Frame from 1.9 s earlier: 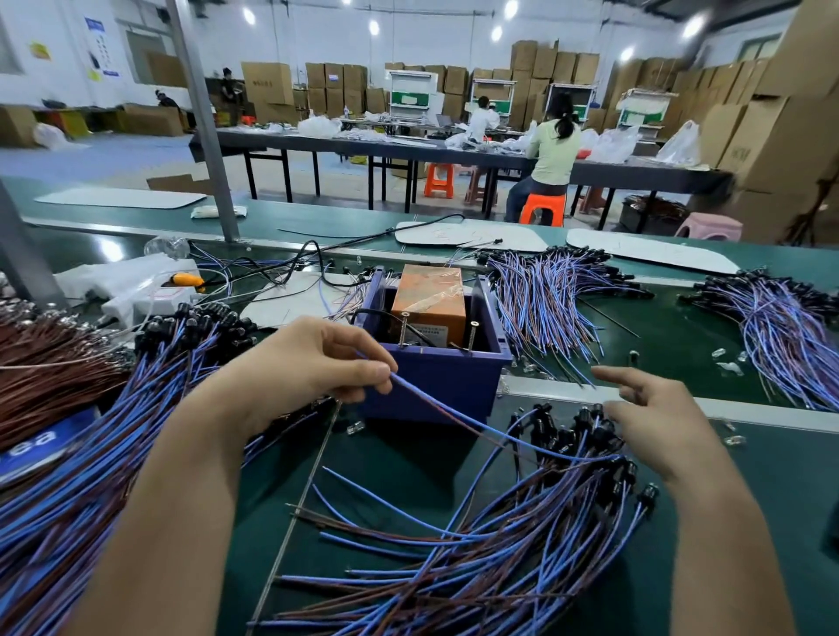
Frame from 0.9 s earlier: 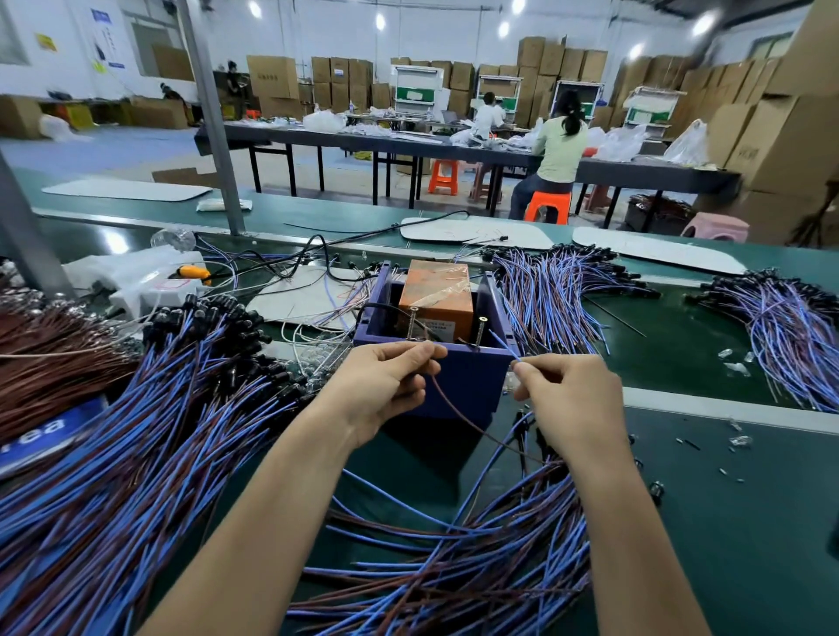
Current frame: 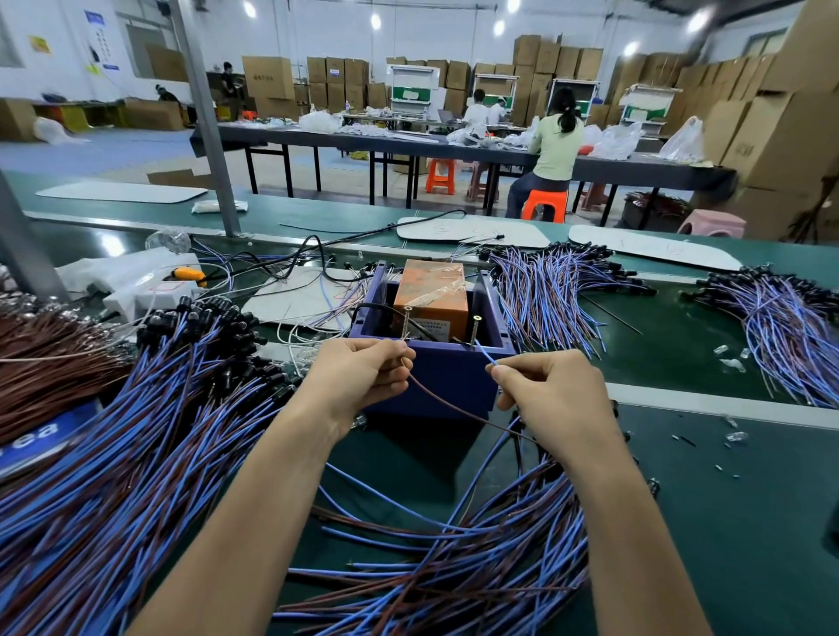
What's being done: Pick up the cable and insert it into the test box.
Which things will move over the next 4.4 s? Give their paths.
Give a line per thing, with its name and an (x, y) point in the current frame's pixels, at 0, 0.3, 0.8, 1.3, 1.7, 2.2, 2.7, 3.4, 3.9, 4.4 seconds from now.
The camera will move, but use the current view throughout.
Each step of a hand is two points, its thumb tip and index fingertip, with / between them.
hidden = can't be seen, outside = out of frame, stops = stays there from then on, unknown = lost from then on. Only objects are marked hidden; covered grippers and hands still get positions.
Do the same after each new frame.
blue and brown cable with black socket: (514, 431) (514, 431) (513, 428) (435, 458) hidden hidden hidden hidden hidden hidden
blue and brown cable with black socket: hidden hidden hidden hidden hidden hidden (287, 464) (427, 356) (496, 447) (502, 478)
left hand: (406, 343)/(415, 356) (401, 341)/(410, 355) (399, 342)/(410, 355) (397, 305)/(419, 358) (298, 405)/(310, 389) (304, 347)/(318, 338) (352, 419)/(362, 408) (420, 369)/(446, 341) (367, 354)/(368, 351) (431, 350)/(448, 350)
right hand: (494, 361)/(482, 372) (499, 360)/(487, 372) (508, 358)/(491, 370) (430, 461)/(424, 468) (421, 457)/(402, 435) (435, 412)/(411, 398) (433, 413)/(412, 413) (529, 317)/(520, 290) (607, 351)/(602, 325) (435, 372)/(435, 370)

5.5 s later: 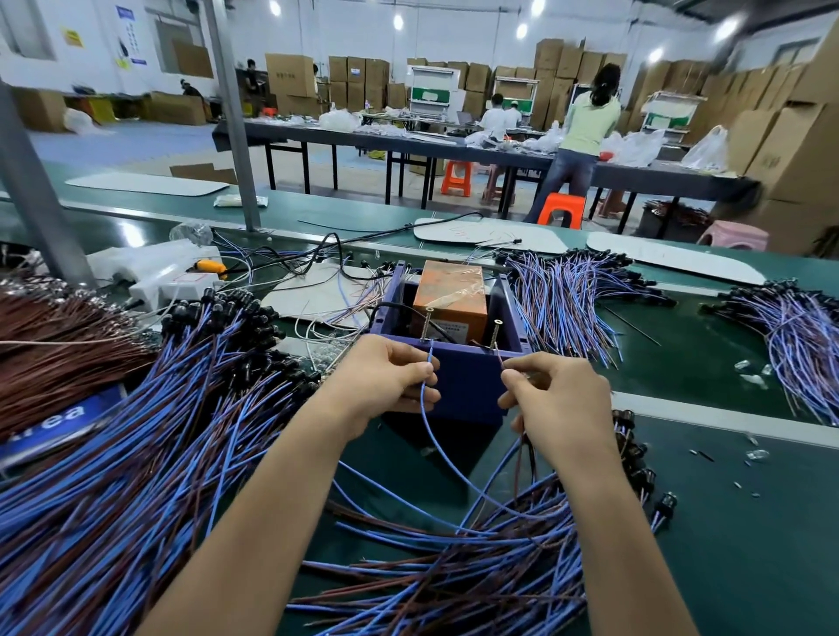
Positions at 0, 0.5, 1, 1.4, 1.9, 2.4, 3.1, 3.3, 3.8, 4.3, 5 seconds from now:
blue and brown cable with black socket: hidden hidden hidden hidden hidden hidden (328, 427) (392, 417) (523, 408) (506, 417) (502, 453)
left hand: (429, 367)/(439, 370) (399, 345)/(410, 346) (398, 345)/(416, 342) (394, 344)/(416, 335) (422, 347)/(435, 330) (326, 415)/(335, 396) (434, 382)/(441, 372) (460, 358)/(466, 334) (446, 379)/(457, 394) (418, 387)/(427, 390) (461, 341)/(455, 342)
right hand: (509, 368)/(499, 368) (495, 375)/(482, 371) (494, 358)/(484, 343) (518, 362)/(503, 346) (503, 369)/(484, 334) (417, 464)/(408, 463) (411, 448)/(379, 397) (444, 395)/(420, 355) (569, 366)/(558, 359) (538, 410)/(542, 414) (448, 355)/(460, 355)

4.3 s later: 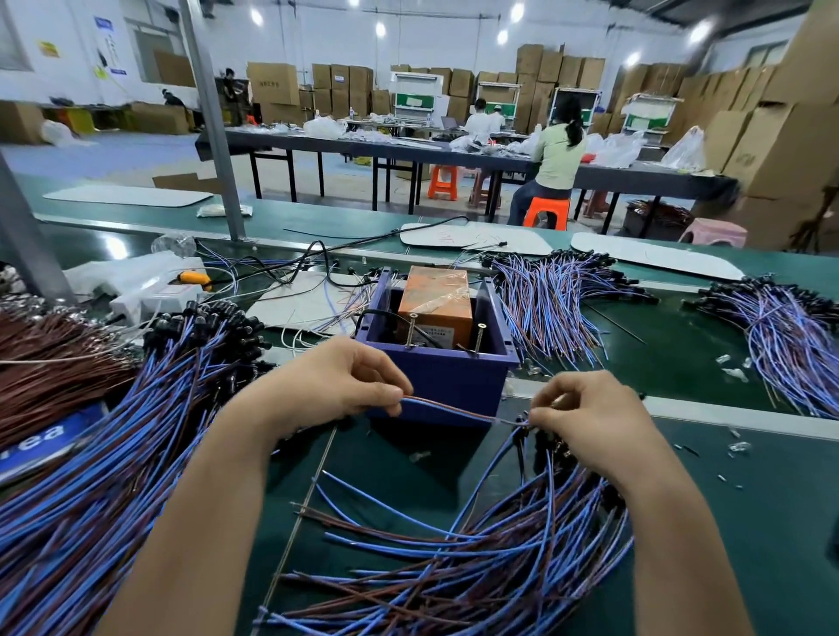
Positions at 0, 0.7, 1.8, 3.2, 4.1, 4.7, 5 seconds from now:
blue and brown cable with black socket: (492, 420) (488, 457) (498, 443) (503, 458) (470, 465) hidden hidden
left hand: (404, 393)/(413, 396) (444, 346)/(439, 347) (433, 338)/(435, 345) (391, 359)/(401, 372) (407, 371)/(406, 397) (321, 416)/(328, 398) (337, 383)/(348, 371)
right hand: (524, 412)/(527, 415) (432, 360)/(443, 361) (487, 347)/(481, 341) (488, 365)/(479, 352) (493, 375)/(471, 372) (435, 429)/(417, 439) (432, 420)/(413, 428)

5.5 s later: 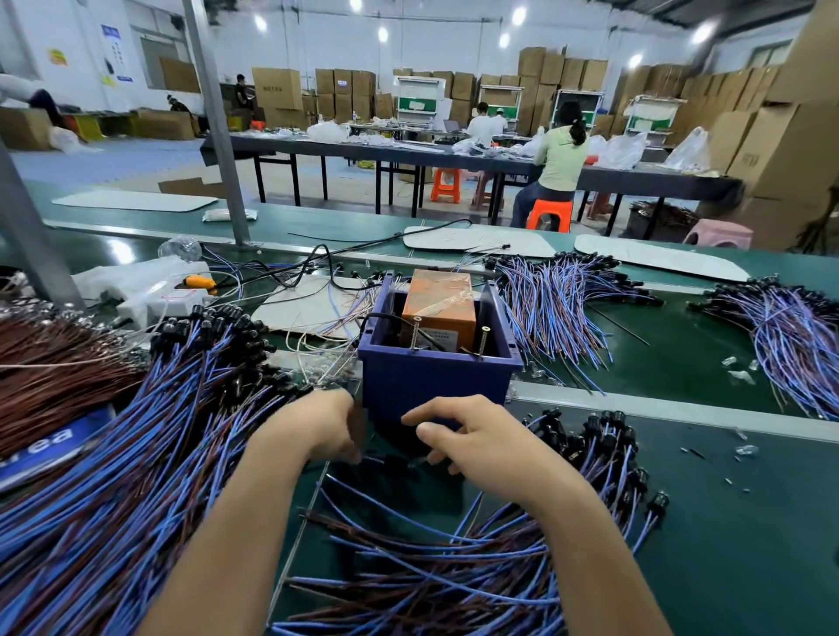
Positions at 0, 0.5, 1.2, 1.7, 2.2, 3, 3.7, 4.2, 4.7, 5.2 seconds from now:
blue and brown cable with black socket: (295, 452) (345, 434) (499, 443) (501, 475) (506, 473) (506, 475) (503, 476) (482, 477) (479, 537) (479, 537)
left hand: (354, 456)/(355, 437) (425, 421)/(432, 420) (401, 399)/(410, 403) (456, 357)/(446, 342) (424, 352)/(423, 359) (416, 366)/(417, 377) (418, 367)/(421, 379) (390, 312)/(399, 337) (319, 458)/(323, 431) (398, 402)/(427, 372)
right hand: (417, 421)/(394, 418) (432, 419)/(422, 415) (526, 429)/(523, 393) (461, 388)/(456, 384) (522, 394)/(497, 374) (517, 395)/(497, 372) (519, 401)/(496, 375) (443, 447)/(423, 461) (411, 491)/(411, 498) (392, 472)/(377, 472)

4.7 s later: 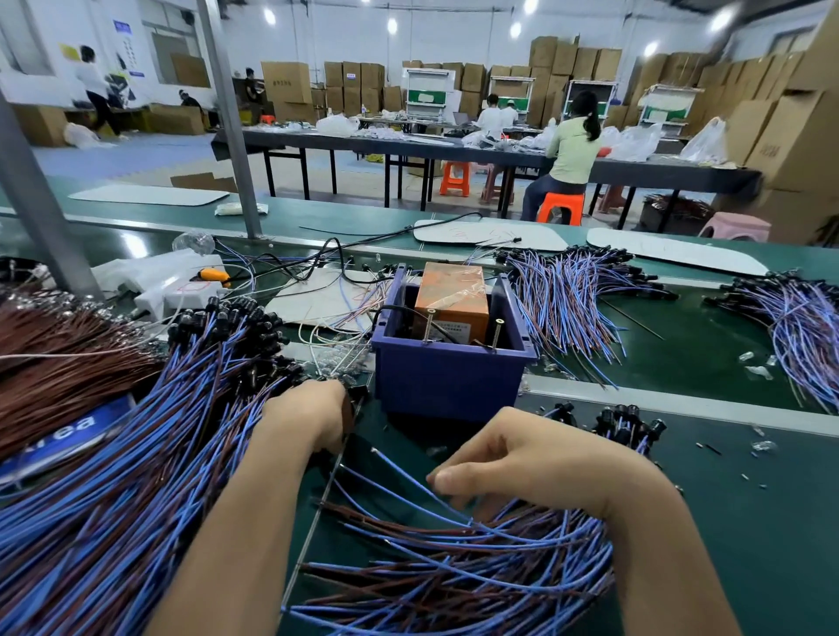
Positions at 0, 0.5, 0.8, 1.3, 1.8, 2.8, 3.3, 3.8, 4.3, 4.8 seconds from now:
blue and brown cable with black socket: hidden (356, 448) (432, 420) (529, 451) (529, 464) (530, 466) (518, 465) (513, 468) stops
left hand: (332, 448)/(336, 422) (412, 393)/(441, 364) (488, 354)/(487, 319) (421, 402)/(424, 414) (462, 375)/(469, 375) (451, 346)/(451, 356) (428, 355)/(435, 371) (432, 361)/(436, 375) stops
right hand: (426, 480)/(425, 487) (407, 462)/(392, 462) (467, 372)/(449, 359) (677, 429)/(626, 381) (530, 380)/(518, 363) (513, 393)/(515, 371) (501, 378)/(490, 391) (498, 382)/(487, 398) (496, 384)/(483, 398) (494, 384)/(477, 389)

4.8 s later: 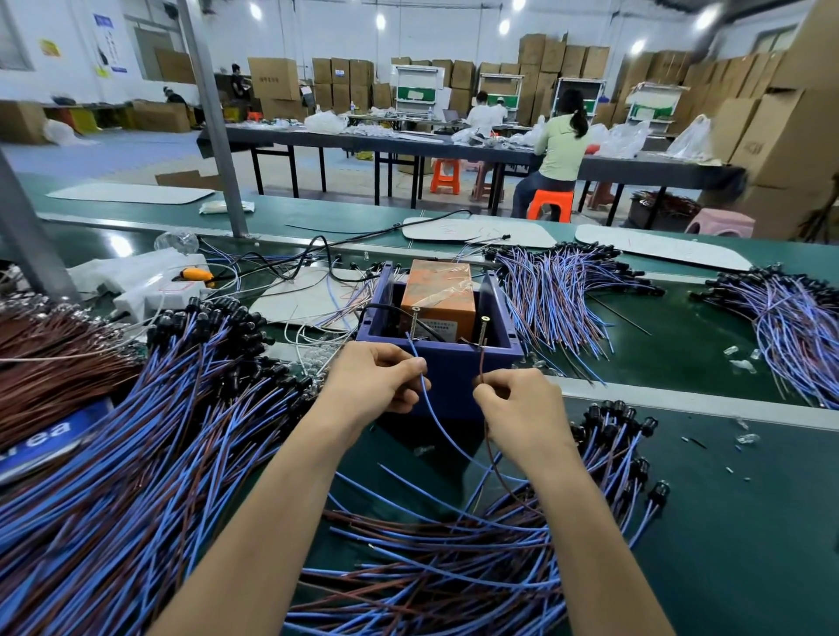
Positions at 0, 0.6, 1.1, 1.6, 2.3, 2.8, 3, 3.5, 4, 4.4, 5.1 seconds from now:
blue and brown cable with black socket: (501, 472) (499, 459) (501, 461) (500, 454) (497, 465) (471, 525) (471, 525) hidden hidden hidden hidden
blue and brown cable with black socket: hidden hidden hidden hidden hidden hidden (277, 433) (429, 399) (535, 411) (533, 435) (514, 446)
left hand: (422, 361)/(427, 374) (411, 359)/(417, 375) (404, 363)/(410, 378) (412, 343)/(416, 373) (412, 351)/(426, 370) (318, 411)/(336, 397) (330, 413)/(340, 399) (456, 342)/(470, 324) (497, 403)/(500, 362) (413, 408)/(428, 418) (449, 361)/(456, 363)
right hand: (480, 382)/(464, 387) (487, 386)/(469, 388) (484, 384)/(468, 396) (483, 383)/(465, 389) (482, 382)/(462, 382) (391, 481)/(396, 501) (404, 464)/(397, 476) (463, 341)/(462, 348) (616, 338)/(612, 342) (650, 374)/(637, 372) (438, 372)/(434, 340)

